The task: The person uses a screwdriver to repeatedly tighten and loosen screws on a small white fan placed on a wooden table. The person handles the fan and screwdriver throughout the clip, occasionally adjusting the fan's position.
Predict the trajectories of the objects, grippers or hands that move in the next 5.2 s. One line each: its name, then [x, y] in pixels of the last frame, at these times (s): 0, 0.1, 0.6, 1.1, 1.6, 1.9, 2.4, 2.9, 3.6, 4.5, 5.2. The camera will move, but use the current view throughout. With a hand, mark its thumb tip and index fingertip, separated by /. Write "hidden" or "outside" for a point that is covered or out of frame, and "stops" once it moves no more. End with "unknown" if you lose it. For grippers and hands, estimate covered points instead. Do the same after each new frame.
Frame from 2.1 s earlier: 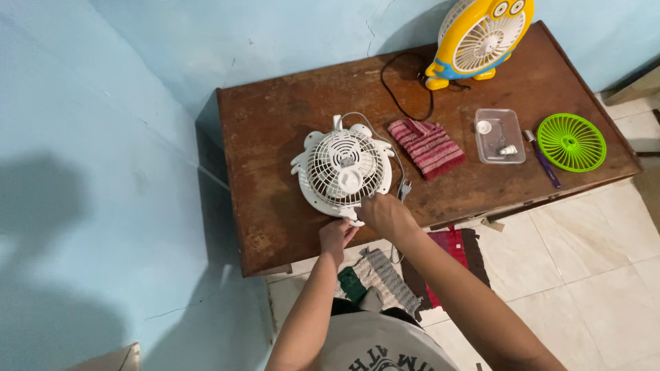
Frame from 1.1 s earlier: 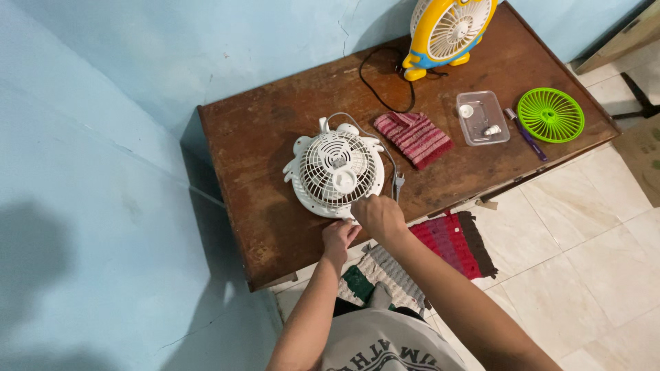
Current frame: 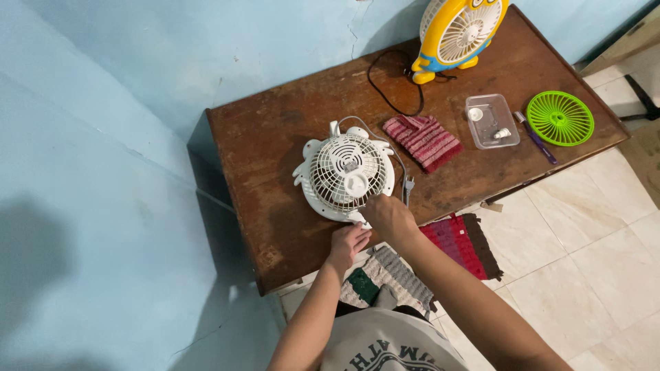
red and black screwdriver: [365, 207] [366, 207] [378, 207] [376, 202] [375, 205] [370, 207] [367, 207] [368, 208] [370, 209] [374, 218] [377, 203]
right hand: [374, 217]/[370, 214] [368, 215]/[374, 213] [372, 220]/[382, 219] [374, 208]/[382, 207] [381, 217]/[380, 214] [379, 219]/[380, 219] [374, 223]/[368, 216] [377, 217]/[377, 218] [383, 230]/[373, 208] [372, 228]/[370, 212] [373, 215]/[375, 203]

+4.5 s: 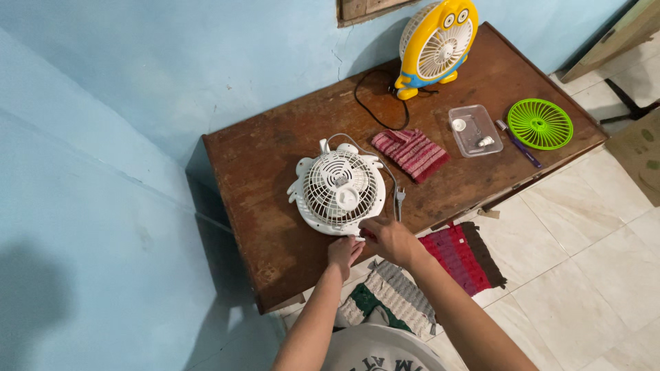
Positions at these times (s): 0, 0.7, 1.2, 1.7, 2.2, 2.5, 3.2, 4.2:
red and black screwdriver: [366, 231] [368, 216] [364, 221] [365, 222] [361, 223] [365, 220] [363, 221] [345, 224]
left hand: [356, 229]/[359, 230] [357, 230]/[361, 230] [357, 231]/[360, 227] [356, 229]/[360, 228] [359, 228]/[361, 230] [356, 226]/[360, 230] [354, 227]/[361, 227] [356, 239]/[341, 231]

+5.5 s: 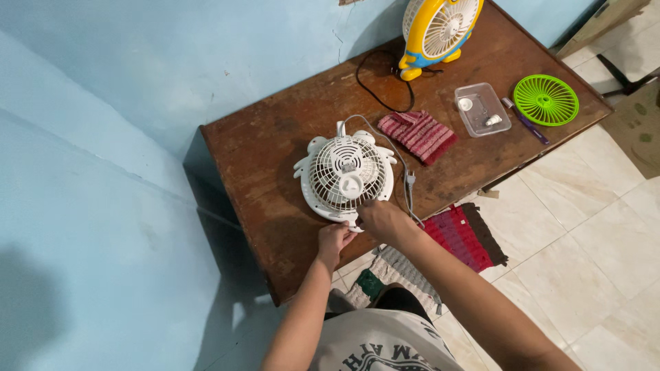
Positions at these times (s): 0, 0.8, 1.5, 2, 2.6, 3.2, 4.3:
right hand: [364, 224]/[365, 218] [357, 222]/[352, 209] [367, 222]/[367, 220] [361, 224]/[357, 215] [364, 221]/[364, 219] stops

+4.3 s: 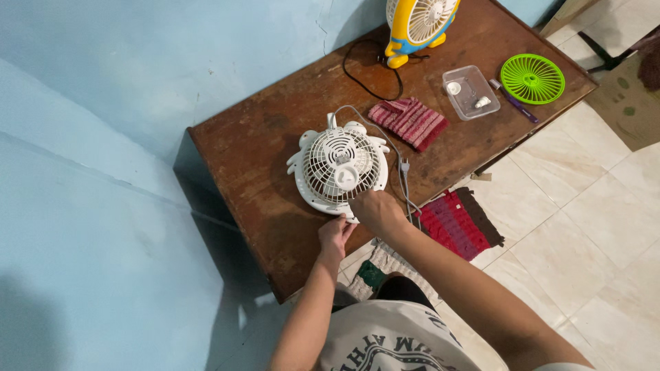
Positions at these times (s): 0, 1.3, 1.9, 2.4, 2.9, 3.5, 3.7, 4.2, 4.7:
red and black screwdriver: hidden [360, 207] [356, 199] [354, 201] [363, 209] [402, 208] [405, 210] [421, 202] [457, 168]
left hand: [346, 209]/[349, 209] [341, 222]/[353, 215] [344, 220]/[356, 214] [345, 220]/[356, 215] [347, 226]/[352, 220] [358, 225]/[359, 222] [356, 225]/[358, 219] [381, 214]/[380, 212] [466, 167]/[466, 161]
right hand: [362, 209]/[362, 207] [352, 211]/[366, 212] [370, 223]/[362, 215] [361, 210]/[360, 210] [357, 219]/[365, 214] [420, 211]/[417, 211] [423, 214]/[419, 213] [439, 205]/[434, 205] [474, 186]/[467, 184]

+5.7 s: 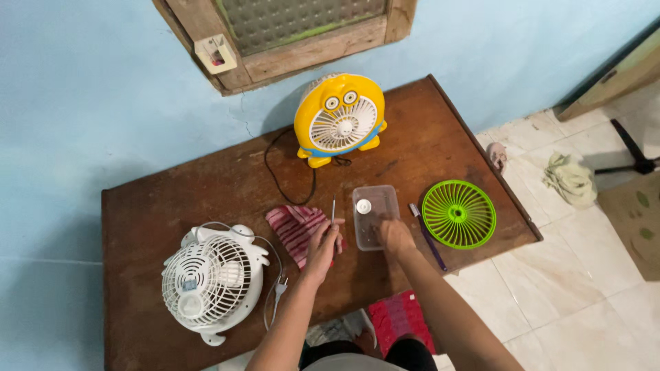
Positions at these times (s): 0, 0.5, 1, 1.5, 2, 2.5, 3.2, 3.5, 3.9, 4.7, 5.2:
red and black screwdriver: [331, 227] [338, 221] [384, 245] [419, 266] [397, 297] [303, 355] [233, 369] [221, 340] [207, 323] [264, 310] [274, 304]
small metal screw: hidden hidden [404, 223] [438, 238] [409, 262] [326, 308] [268, 330] [256, 306] [244, 287] hidden hidden
left hand: [335, 227]/[343, 224] [342, 221]/[351, 219] [388, 246]/[395, 240] [422, 269]/[419, 261] [398, 304]/[392, 294] [304, 361]/[300, 349] outside/[232, 368] [220, 349]/[220, 340] [206, 329]/[209, 320] [233, 325]/[240, 311] [213, 306]/[222, 297]
right hand: [374, 227]/[380, 225] [373, 236]/[367, 229] [419, 224]/[414, 219] [450, 232]/[450, 227] [420, 255]/[418, 250] [332, 301]/[328, 293] [272, 328]/[271, 317] [259, 307]/[258, 301] [240, 306]/[238, 296] [282, 321]/[284, 309] [283, 303]/[295, 293]

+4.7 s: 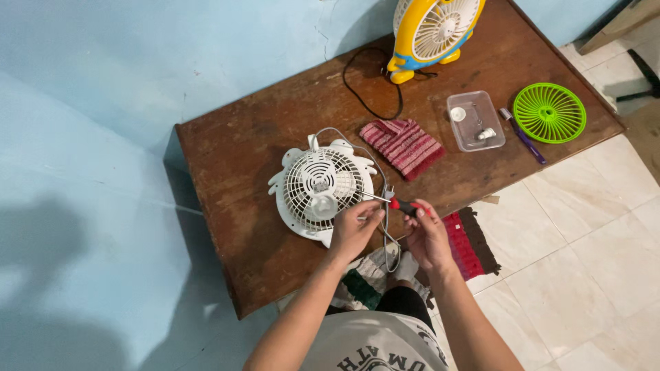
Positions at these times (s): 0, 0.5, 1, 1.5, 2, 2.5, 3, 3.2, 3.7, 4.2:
red and black screwdriver: [397, 204] [419, 190] [396, 193] [395, 195] [380, 199] [378, 198] [380, 195] [380, 197] [381, 199] [381, 202]
left hand: [382, 213]/[380, 204] [362, 196]/[366, 189] [376, 200]/[382, 191] [372, 200]/[378, 194] [372, 200]/[377, 190] [380, 202]/[384, 191] [385, 202]/[386, 189] [385, 203]/[390, 191] [385, 205]/[389, 194] [383, 208]/[388, 195]
right hand: [421, 210]/[417, 201] [434, 186]/[439, 178] [390, 198]/[401, 185] [389, 202]/[397, 187] [376, 209]/[384, 195] [380, 214]/[383, 188] [375, 209]/[380, 190] [374, 205]/[380, 190] [379, 209]/[381, 194] [376, 210]/[380, 198]

